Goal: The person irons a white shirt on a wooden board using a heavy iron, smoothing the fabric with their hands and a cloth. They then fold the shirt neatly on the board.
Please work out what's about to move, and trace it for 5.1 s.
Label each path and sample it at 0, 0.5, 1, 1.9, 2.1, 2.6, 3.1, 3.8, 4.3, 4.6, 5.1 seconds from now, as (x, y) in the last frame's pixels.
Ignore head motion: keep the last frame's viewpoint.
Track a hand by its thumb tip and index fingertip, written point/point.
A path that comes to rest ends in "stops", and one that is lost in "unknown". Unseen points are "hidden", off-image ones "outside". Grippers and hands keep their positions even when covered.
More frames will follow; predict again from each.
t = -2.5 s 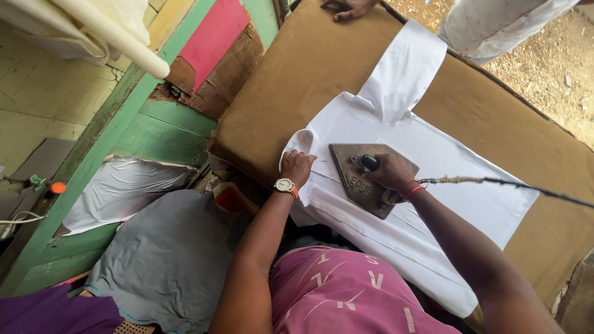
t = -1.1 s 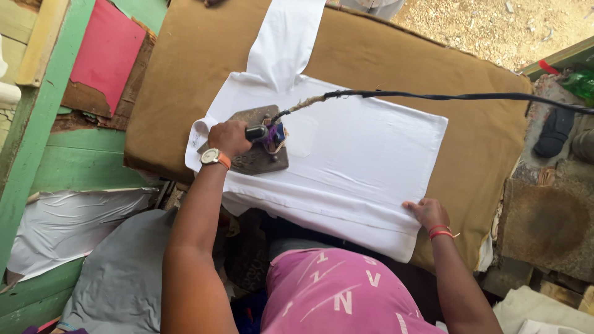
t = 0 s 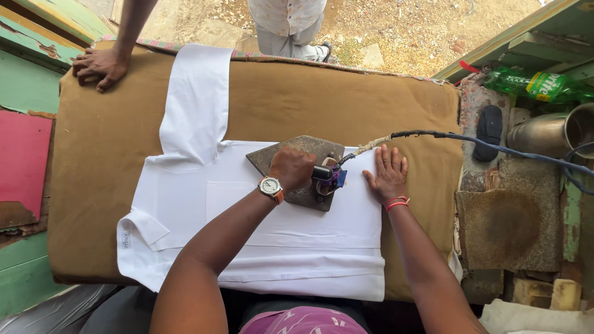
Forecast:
heavy metal iron: (302, 172) (332, 174) (364, 169) (311, 218) (297, 218) (262, 221) (308, 232) (371, 208) (370, 185) (370, 190) (441, 226)
left hand: (303, 168)/(304, 167) (344, 171)/(342, 169) (381, 241)/(387, 223) (261, 256)/(249, 242) (231, 253)/(220, 247) (180, 259)/(183, 257) (201, 222)/(205, 213) (265, 205)/(256, 182) (219, 266)/(200, 250) (228, 313)/(213, 311) (218, 298)/(210, 295)
right hand: (365, 171)/(379, 148) (391, 164)/(390, 150) (359, 166)/(364, 148) (301, 240)/(308, 223) (286, 243)/(290, 226) (254, 251)/(255, 233) (301, 262)/(306, 245) (373, 207)/(387, 208) (382, 173)/(389, 151) (384, 181)/(390, 159) (458, 223)/(461, 200)

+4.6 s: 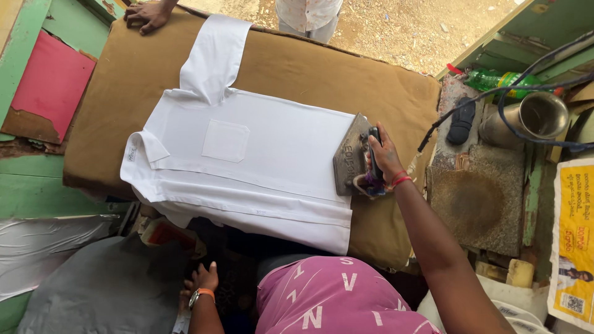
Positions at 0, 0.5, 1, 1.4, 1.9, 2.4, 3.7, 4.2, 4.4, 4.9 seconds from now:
heavy metal iron: (359, 157) (422, 198) (447, 214) (434, 209) (434, 209) (434, 209) (434, 209) hidden hidden hidden
left hand: (214, 255)/(200, 255) (207, 241)/(200, 240) (148, 211)/(137, 188) (163, 181)/(154, 156) (159, 180)/(161, 179) (177, 177)/(174, 166) (178, 193)/(172, 179) (159, 163)/(158, 163) stops
right hand: (371, 139)/(378, 124) (434, 186)/(440, 169) (440, 182)/(448, 178) (308, 188)/(307, 189) (222, 237)/(225, 218) (335, 198)/(344, 189) (332, 186)/(341, 181) (167, 172)/(172, 169) (164, 171)/(170, 172) (166, 164)/(166, 168)

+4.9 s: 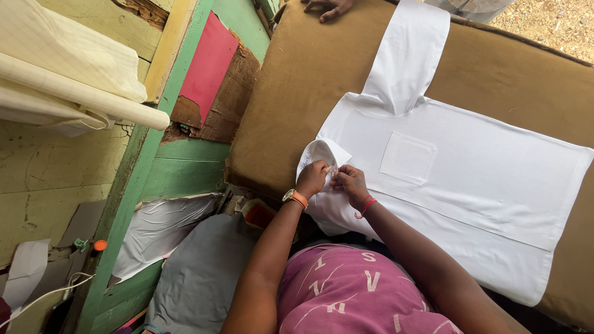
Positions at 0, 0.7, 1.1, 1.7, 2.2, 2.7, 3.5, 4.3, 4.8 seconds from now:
left hand: (328, 168)/(326, 170) (330, 174)/(322, 176) (328, 173)/(321, 175) (327, 175)/(321, 172) (323, 172)/(317, 157) (349, 203)/(345, 187) (347, 183)/(343, 183) (350, 183)/(339, 180) (333, 172)/(325, 167)
right hand: (335, 173)/(334, 176) (335, 181)/(328, 179) (329, 173)/(329, 178) (327, 192)/(332, 195) (354, 182)/(352, 179) (355, 180)/(349, 175) (353, 182)/(350, 182) (355, 177)/(354, 179) (404, 194)/(418, 170)

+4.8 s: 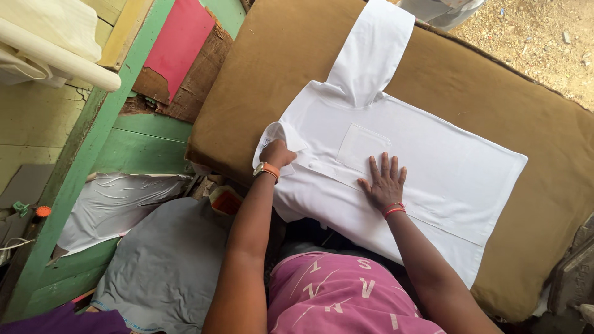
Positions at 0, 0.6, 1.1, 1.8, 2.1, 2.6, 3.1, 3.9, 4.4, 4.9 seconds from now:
white long-sleeved shirt: (385, 172) (369, 184) (363, 177) (371, 96) (446, 26) (392, 175) (398, 171) (391, 175) (380, 174) (392, 172)
left hand: (292, 155)/(285, 151) (282, 167)/(255, 130) (279, 175)/(267, 168) (317, 16)/(308, 6) outside (302, 178)/(306, 177) (280, 149)/(280, 147) (296, 170)/(283, 174) (265, 194)/(272, 168) (359, 209)/(363, 185)
right hand: (359, 180)/(373, 157) (440, 217)/(461, 203) (480, 248)/(485, 243) (514, 197)/(520, 193) outside (523, 275)/(525, 268) (513, 278)/(511, 268) (502, 255)/(497, 266) (495, 253)/(493, 262) (409, 216)/(422, 200)

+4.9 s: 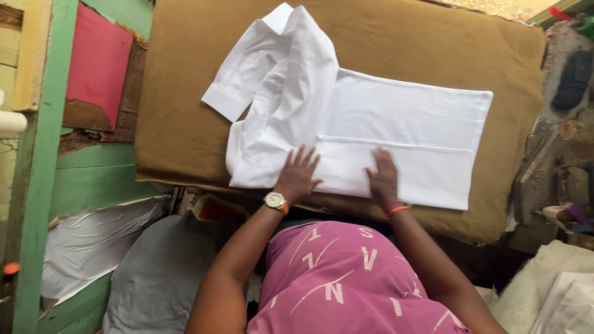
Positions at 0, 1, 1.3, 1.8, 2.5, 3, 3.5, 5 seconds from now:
white long-sleeved shirt: (348, 135) (348, 135) (338, 123) (332, 127) (340, 134) (346, 141) (345, 142) (348, 137)
left hand: (317, 181)/(315, 157) (344, 176)/(341, 151) (339, 162)/(335, 142) (343, 161)/(338, 143) (321, 176)/(316, 161) (252, 198)/(251, 190) (241, 183)/(238, 178) (272, 129)/(277, 118)
right hand: (369, 172)/(376, 154) (343, 77)/(342, 67) (266, 39)/(269, 41) outside (445, 188)/(441, 183) (350, 139)/(347, 137) (331, 120)/(338, 124) (309, 173)/(305, 135)

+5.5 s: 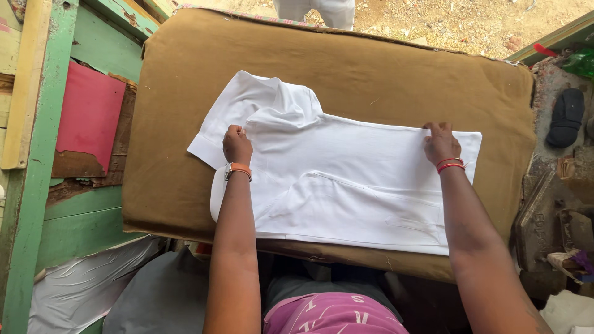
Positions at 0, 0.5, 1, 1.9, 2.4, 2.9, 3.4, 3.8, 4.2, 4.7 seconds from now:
white long-sleeved shirt: (339, 176) (338, 175) (338, 183) (326, 191) (335, 198) (327, 199) (283, 225) (319, 206) (346, 203) (348, 197)
left hand: (246, 131)/(243, 129) (255, 149)/(257, 146) (248, 152)/(250, 149) (377, 209)/(380, 171) (319, 160)/(320, 152) (214, 121)/(215, 121) (242, 142)/(244, 133) (308, 227)/(308, 224) (260, 155)/(258, 156) (254, 143)/(249, 152)
right hand: (425, 138)/(426, 127) (447, 153)/(451, 139) (440, 156)/(445, 152) (377, 193)/(396, 171) (462, 204)/(495, 193) (363, 223)/(369, 214) outside (326, 327)/(330, 314) (452, 234)/(446, 235) (396, 212)/(394, 211)

